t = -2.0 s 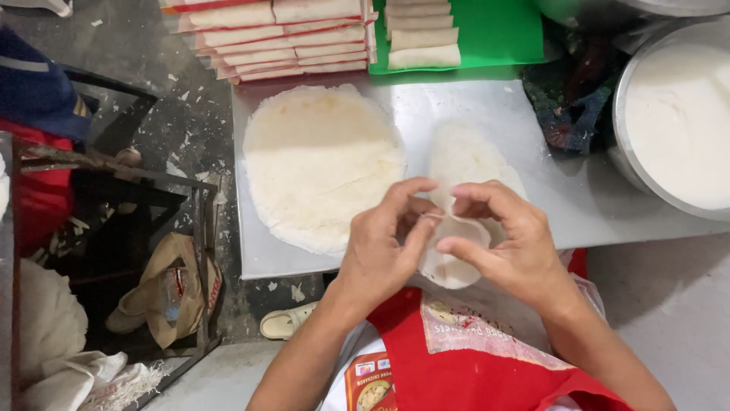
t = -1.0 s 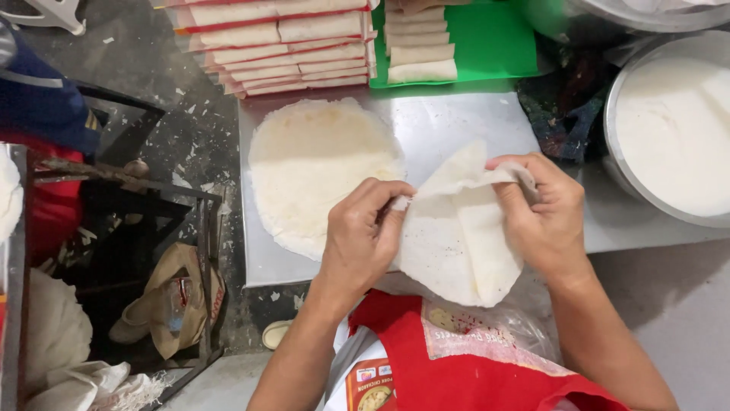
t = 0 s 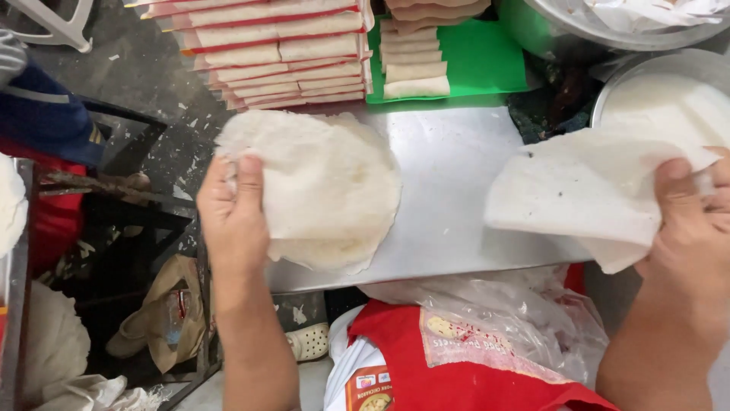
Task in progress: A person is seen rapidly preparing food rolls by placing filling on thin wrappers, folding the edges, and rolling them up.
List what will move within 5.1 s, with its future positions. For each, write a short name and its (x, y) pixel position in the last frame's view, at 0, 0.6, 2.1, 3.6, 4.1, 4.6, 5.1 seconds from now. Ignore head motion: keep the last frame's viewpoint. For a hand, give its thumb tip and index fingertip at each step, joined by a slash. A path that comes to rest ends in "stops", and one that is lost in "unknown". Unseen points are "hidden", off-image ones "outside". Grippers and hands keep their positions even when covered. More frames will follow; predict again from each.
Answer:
thin round wrapper: (593, 192) (471, 214) stops
thin round wrapper: (302, 177) (322, 185) stops
left hand: (256, 154)/(272, 158) (262, 144)/(241, 118) (454, 265)/(461, 274) (474, 279)/(472, 285) (476, 279)/(471, 286) (474, 283)/(466, 285) (474, 281)/(463, 285)
right hand: (658, 157)/(652, 165) (530, 221)/(552, 159) (463, 211)/(475, 156) (453, 199)/(471, 149) (452, 206)/(462, 167) outside outside

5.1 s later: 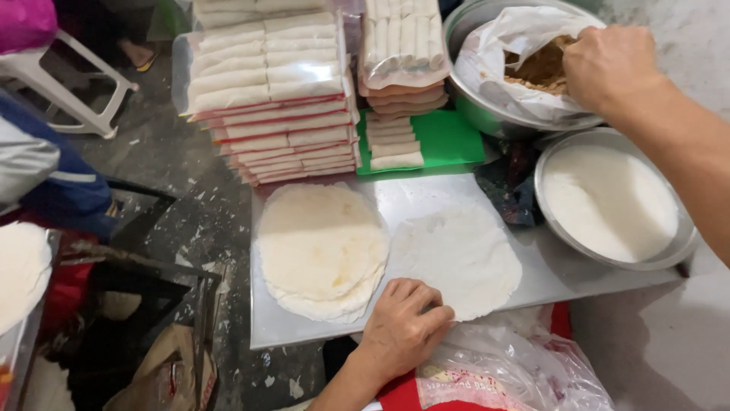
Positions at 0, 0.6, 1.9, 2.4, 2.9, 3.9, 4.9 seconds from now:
thin round wrapper: (455, 260) (455, 260) (455, 260) (455, 260) (455, 260) (460, 263) (457, 245)
metal fork: hidden (608, 68) (476, 276) (480, 264) (600, 105) (621, 119) (621, 119)
dollop of brown filling: hidden (562, 61) (449, 275) (453, 277) (458, 281) hidden hidden
left hand: (455, 314)/(446, 318) (450, 313)/(445, 318) (438, 299)/(439, 303) (437, 301)/(438, 304) (446, 307)/(441, 311) (460, 291)/(465, 276) (438, 237)/(446, 229)
right hand: (582, 71)/(584, 74) (651, 64)/(636, 68) (526, 298)/(491, 280) (540, 283)/(502, 267) (650, 135)/(615, 112) (466, 289)/(471, 294) (454, 275)/(450, 279)

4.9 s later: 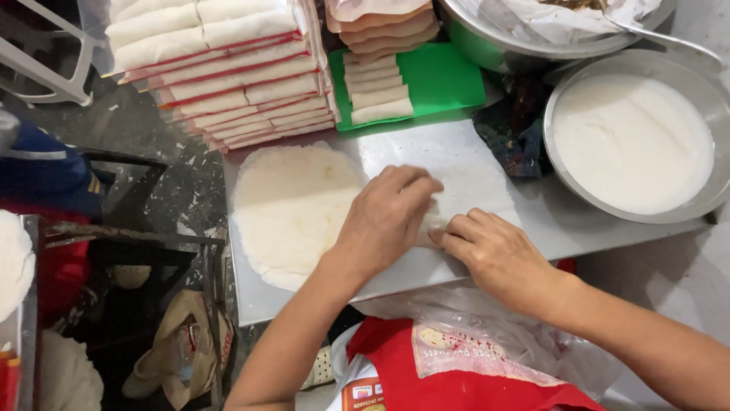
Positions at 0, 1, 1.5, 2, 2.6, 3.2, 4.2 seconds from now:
thin round wrapper: (451, 205) (452, 202) (435, 198) (436, 198) (444, 196) (444, 196) (442, 181)
left hand: (428, 201)/(436, 192) (438, 216)/(456, 214) (421, 229)/(437, 220) (407, 224)/(420, 218) (433, 220)/(438, 220) (436, 208)/(428, 206) (421, 189)/(418, 187)
right hand: (448, 241)/(444, 244) (498, 230)/(495, 212) (461, 217)/(446, 213) (452, 221)/(431, 221) (449, 224)/(447, 215) (450, 211)/(456, 210) (460, 190)/(455, 187)

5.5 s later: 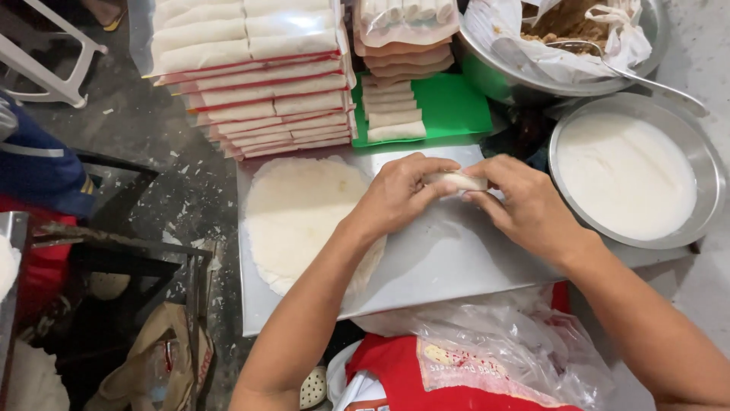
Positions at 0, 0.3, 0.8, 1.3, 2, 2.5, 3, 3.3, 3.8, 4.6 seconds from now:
thin round wrapper: (454, 182) (456, 177) (455, 107) (436, 102) stops
thin round wrapper: (310, 219) (310, 219) (310, 219) (310, 219) (310, 219) (309, 224) (457, 217) (455, 218) (451, 245) (451, 245)
left hand: (452, 182)/(458, 164) (449, 180)/(457, 165) (427, 149)/(431, 145) (421, 167)/(429, 165) (261, 245)/(256, 229) (296, 264)/(295, 259) (421, 184)/(432, 181) (411, 219)/(421, 210) (439, 285)/(451, 290) (438, 283)/(447, 293)
right hand: (468, 193)/(464, 176) (467, 186)/(467, 171) (470, 111)/(475, 106) (454, 108)/(453, 105) (370, 239)/(368, 237) (343, 240)/(337, 247) (491, 257)/(477, 232) (579, 201)/(578, 178) (556, 217)/(575, 179) (427, 244)/(444, 191)

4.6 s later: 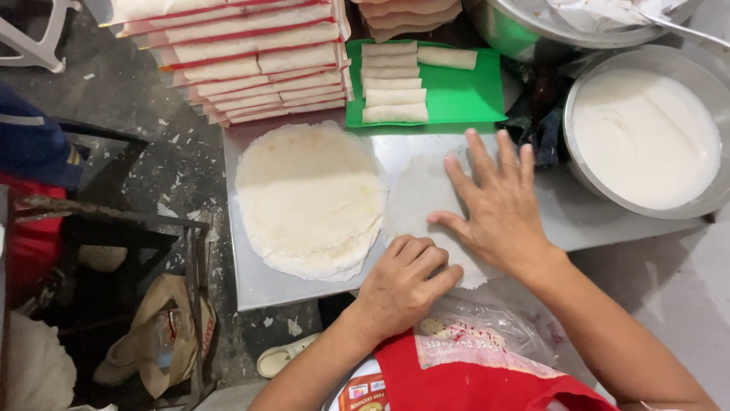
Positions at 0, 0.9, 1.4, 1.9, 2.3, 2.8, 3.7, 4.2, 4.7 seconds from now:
thin round wrapper: (451, 217) (451, 217) (451, 217) (451, 217) (456, 204) (456, 219) (456, 219) (456, 219) (468, 201)
metal fork: (673, 24) outside outside outside (482, 237) (481, 246) (493, 221) outside (573, 23)
dollop of brown filling: hidden hidden hidden outside (454, 232) (453, 239) (449, 237) (455, 247) hidden
left hand: (442, 260)/(451, 271) (438, 267)/(449, 280) (436, 268)/(447, 281) (433, 268)/(435, 281) (442, 233)/(440, 244) (442, 269)/(436, 271) (433, 260)/(432, 271) (443, 269)/(439, 280) (451, 213)/(442, 216)
right hand: (430, 219)/(449, 161) outside outside outside (538, 249)/(502, 236) (546, 267)/(505, 243) (557, 249)/(517, 225) outside (537, 94)/(528, 95)

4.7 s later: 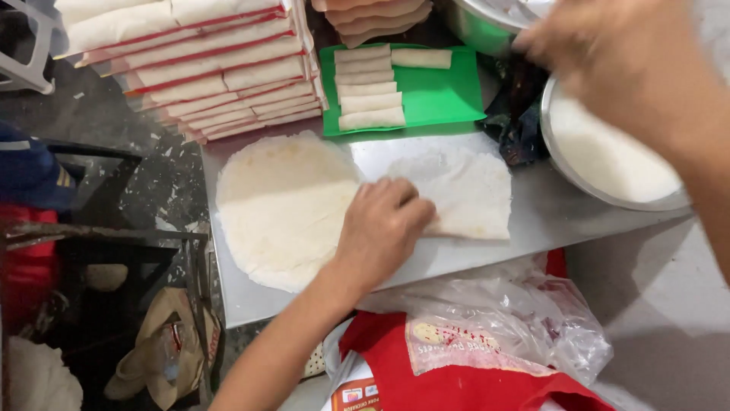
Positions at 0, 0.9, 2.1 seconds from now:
thin round wrapper: (447, 198) (442, 195) (424, 189)
left hand: (429, 211)/(419, 215) (435, 220)/(434, 221) (397, 223)/(407, 216)
right hand: (505, 84)/(495, 87) (448, 219)/(455, 227) (447, 225)/(419, 218)

